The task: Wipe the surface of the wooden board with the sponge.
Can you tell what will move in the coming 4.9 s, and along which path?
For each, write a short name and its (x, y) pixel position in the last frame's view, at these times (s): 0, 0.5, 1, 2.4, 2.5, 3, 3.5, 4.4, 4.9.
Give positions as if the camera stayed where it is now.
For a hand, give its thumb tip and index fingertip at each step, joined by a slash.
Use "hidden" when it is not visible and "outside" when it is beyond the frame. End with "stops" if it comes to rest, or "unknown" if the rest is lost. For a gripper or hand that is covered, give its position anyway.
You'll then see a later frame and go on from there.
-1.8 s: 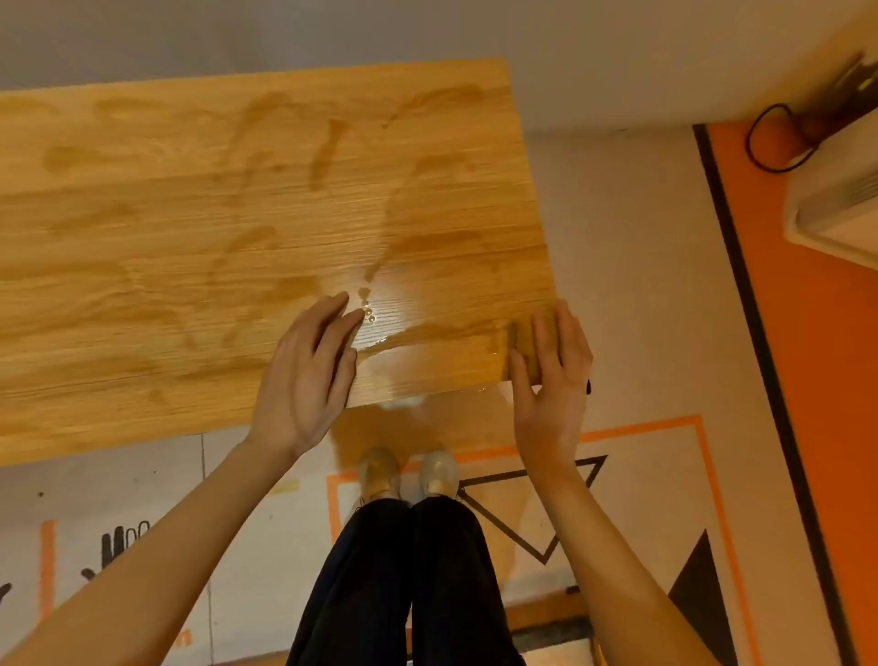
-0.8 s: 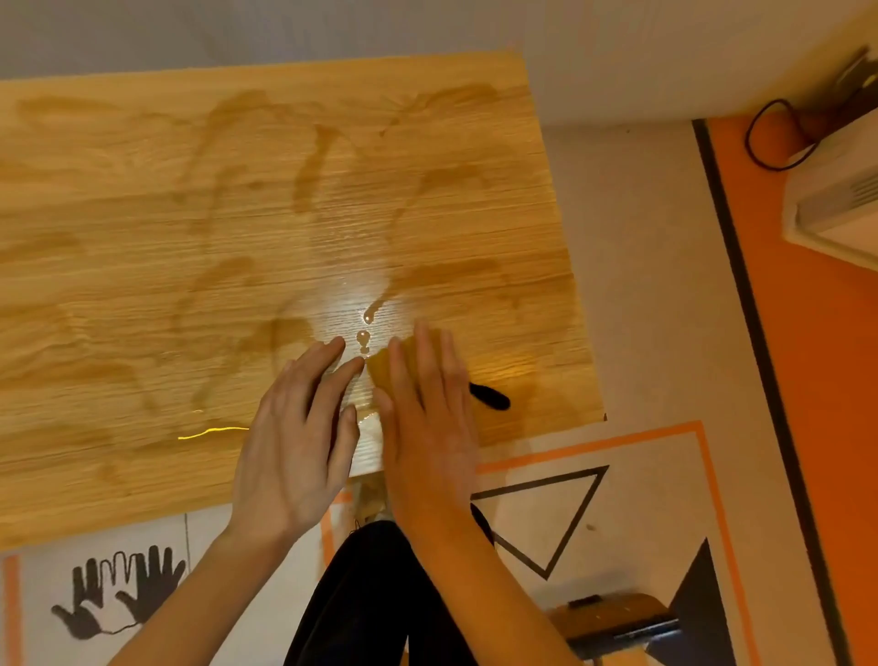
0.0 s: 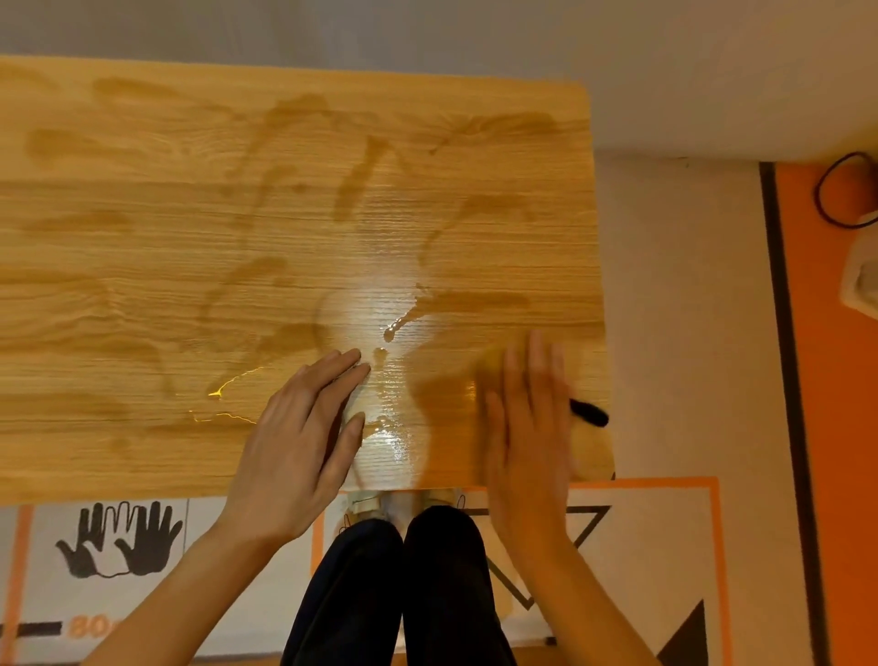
yellow sponge with black loop: (519, 384) (477, 399) (469, 390) (551, 213) (482, 233) (452, 204) (477, 165) (461, 74) (462, 79)
left hand: (358, 416)/(360, 362) (358, 340)/(356, 293) (359, 335)/(355, 287) (350, 228)/(343, 187) (350, 211)/(343, 172) (352, 212)/(344, 172) (352, 214)/(347, 172) (351, 159)/(343, 122) (353, 161)/(346, 123)
right hand: (492, 391)/(508, 347) (452, 412)/(452, 359) (441, 419)/(441, 368) (519, 228)/(538, 182) (454, 267)/(448, 206) (440, 220)/(436, 175) (470, 193)/(465, 141) (437, 69)/(439, 29) (439, 86)/(443, 39)

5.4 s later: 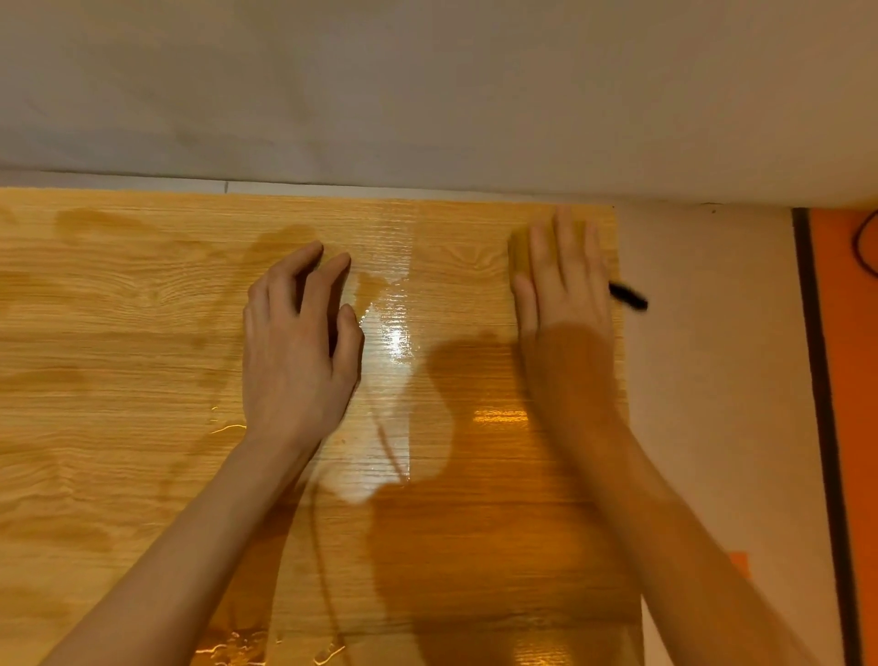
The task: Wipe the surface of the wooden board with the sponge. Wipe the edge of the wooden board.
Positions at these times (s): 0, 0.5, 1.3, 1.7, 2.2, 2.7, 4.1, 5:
yellow sponge with black loop: (553, 257) (571, 234) (631, 234) (646, 430) (641, 426) outside outside outside
left hand: (340, 305)/(334, 259) (341, 303)/(333, 257) (339, 304)/(336, 258) (328, 325)/(342, 280) (288, 551)/(297, 487) (284, 547)/(295, 488) (233, 601)/(250, 539) (108, 540)/(126, 486)
right hand: (525, 277)/(540, 225) (540, 251)/(553, 199) (615, 224)/(601, 225) (637, 416)/(612, 409) (632, 419)/(608, 414) outside outside outside/(311, 659)

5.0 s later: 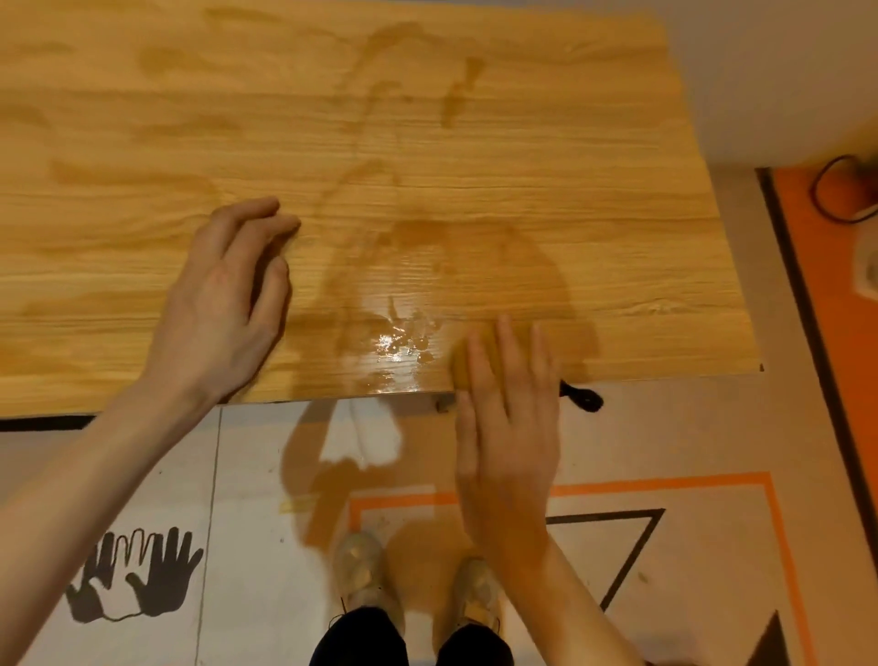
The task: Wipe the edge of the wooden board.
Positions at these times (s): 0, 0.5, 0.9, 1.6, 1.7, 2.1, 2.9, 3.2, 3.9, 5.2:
yellow sponge with black loop: (499, 363) (582, 338) (550, 313) (437, 305) (406, 303) (379, 314) (405, 173) (451, 201) (524, 196) (462, 91)
left hand: (274, 259)/(284, 223) (278, 267)/(286, 232) (283, 273)/(290, 234) (284, 272)/(291, 232) (284, 271)/(288, 233) (280, 274)/(288, 233) (284, 272)/(293, 235) (283, 273)/(292, 232) (281, 273)/(289, 237) (221, 132)/(218, 98)
right hand: (482, 387)/(480, 330) (561, 341)/(585, 293) (528, 321)/(540, 269) (416, 328)/(417, 257) (384, 342)/(367, 267) (365, 359)/(351, 305) (382, 196)/(373, 147) (432, 231)/(418, 172) (502, 215)/(502, 163) (437, 84)/(453, 63)

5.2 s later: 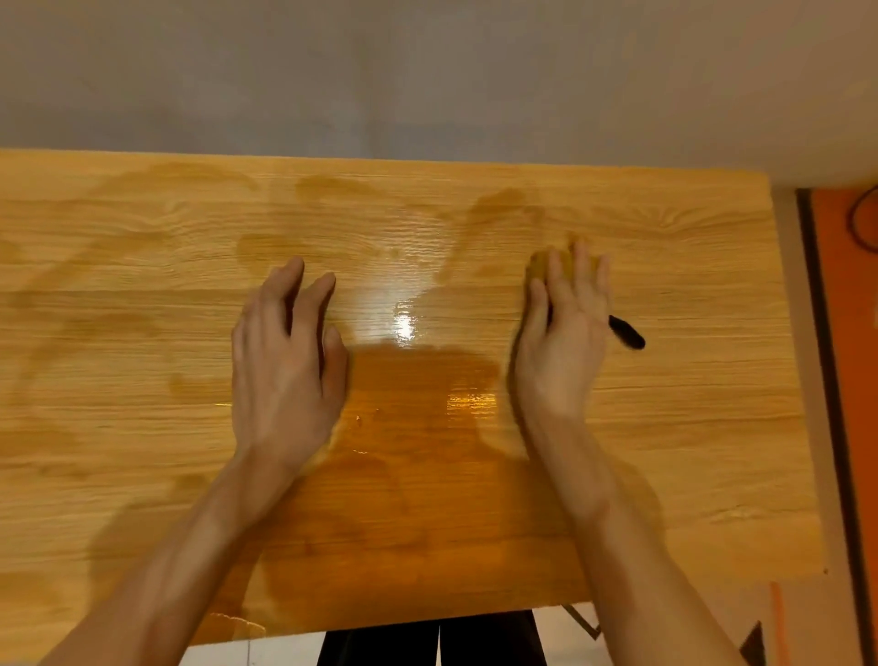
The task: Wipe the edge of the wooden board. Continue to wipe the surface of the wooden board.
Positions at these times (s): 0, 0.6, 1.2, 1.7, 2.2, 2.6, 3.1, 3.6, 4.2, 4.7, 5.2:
yellow sponge with black loop: (565, 284) (503, 250) (428, 212) (473, 195) (518, 174) (580, 173) (503, 165) (411, 165) (262, 164) (310, 181) (338, 220)
left hand: (325, 327)/(316, 281) (326, 329)/(319, 280) (334, 329)/(323, 280) (312, 252)/(298, 207) (313, 254)/(297, 206) (313, 255)/(299, 210) (315, 255)/(300, 212) (315, 256)/(299, 213) (165, 303)/(143, 263) (165, 309)/(142, 264) (169, 311)/(143, 264)
right hand: (542, 280)/(555, 246) (475, 247)/(486, 214) (399, 225)/(400, 182) (457, 212)/(456, 165) (501, 182)/(495, 136) (564, 174)/(558, 142) (492, 124)/(506, 174) (406, 128)/(413, 170) (232, 150)/(232, 124) (284, 188)/(285, 141) (313, 229)/(327, 181)

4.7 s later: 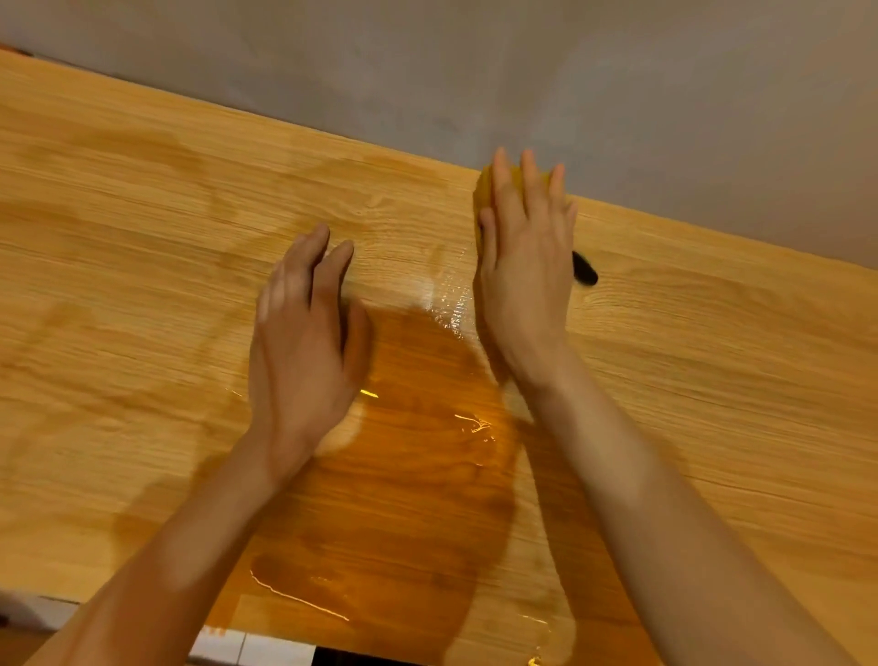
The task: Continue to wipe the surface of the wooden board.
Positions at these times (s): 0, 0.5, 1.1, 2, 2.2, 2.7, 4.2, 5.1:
yellow sponge with black loop: (519, 205) (540, 252) (542, 367) (548, 345) (531, 355) (478, 391) (443, 515) (669, 534)
left hand: (347, 299)/(335, 249) (353, 302)/(338, 249) (354, 299)/(338, 245) (383, 428)/(378, 367) (381, 422)/(377, 365) (380, 420)/(378, 361) (375, 510)/(368, 448) (376, 513)/(368, 452)
right hand: (494, 208)/(505, 159) (515, 255)/(537, 209) (515, 388)/(524, 334) (519, 347)/(537, 302) (511, 376)/(511, 325) (459, 407)/(462, 361) (448, 511)/(477, 449) (643, 535)/(653, 485)

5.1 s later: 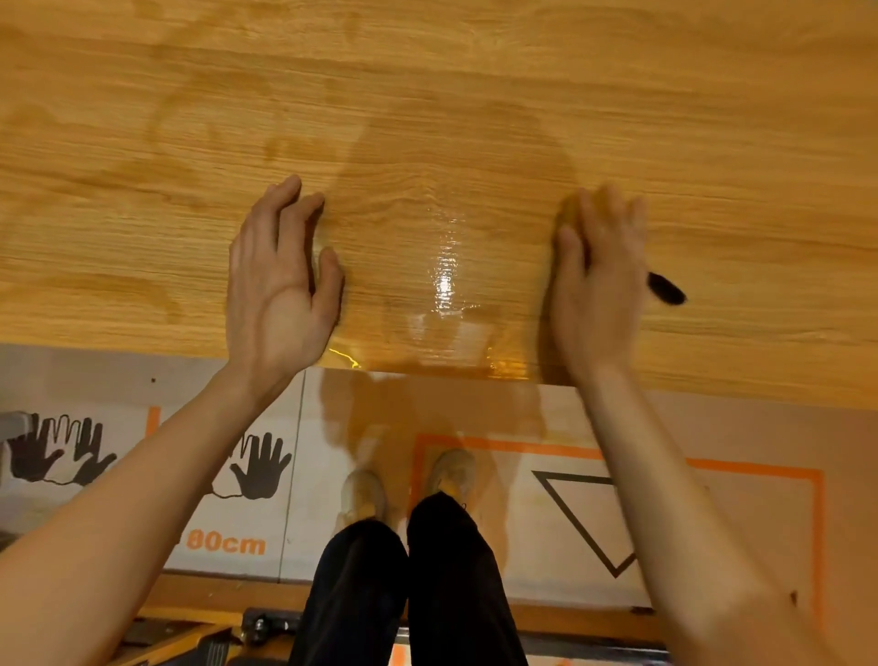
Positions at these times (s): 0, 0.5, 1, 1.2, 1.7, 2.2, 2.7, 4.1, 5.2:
yellow sponge with black loop: (597, 231) (524, 216) (447, 245) (405, 340) (379, 342) (377, 350) (322, 350) (175, 334) (291, 270)
left hand: (325, 250)/(311, 199) (322, 245)/(308, 199) (323, 248)/(311, 200) (320, 246)/(310, 196) (253, 261)/(253, 217) (251, 264)/(251, 220) (249, 265)/(251, 218) (85, 267)/(111, 226) (84, 270)/(112, 232)
right hand: (571, 231)/(579, 194) (502, 216)/(510, 172) (418, 250)/(426, 204) (376, 356)/(378, 311) (358, 359)/(360, 318) (366, 352)/(355, 327) (318, 357)/(289, 327) (192, 361)/(131, 313) (277, 284)/(271, 229)

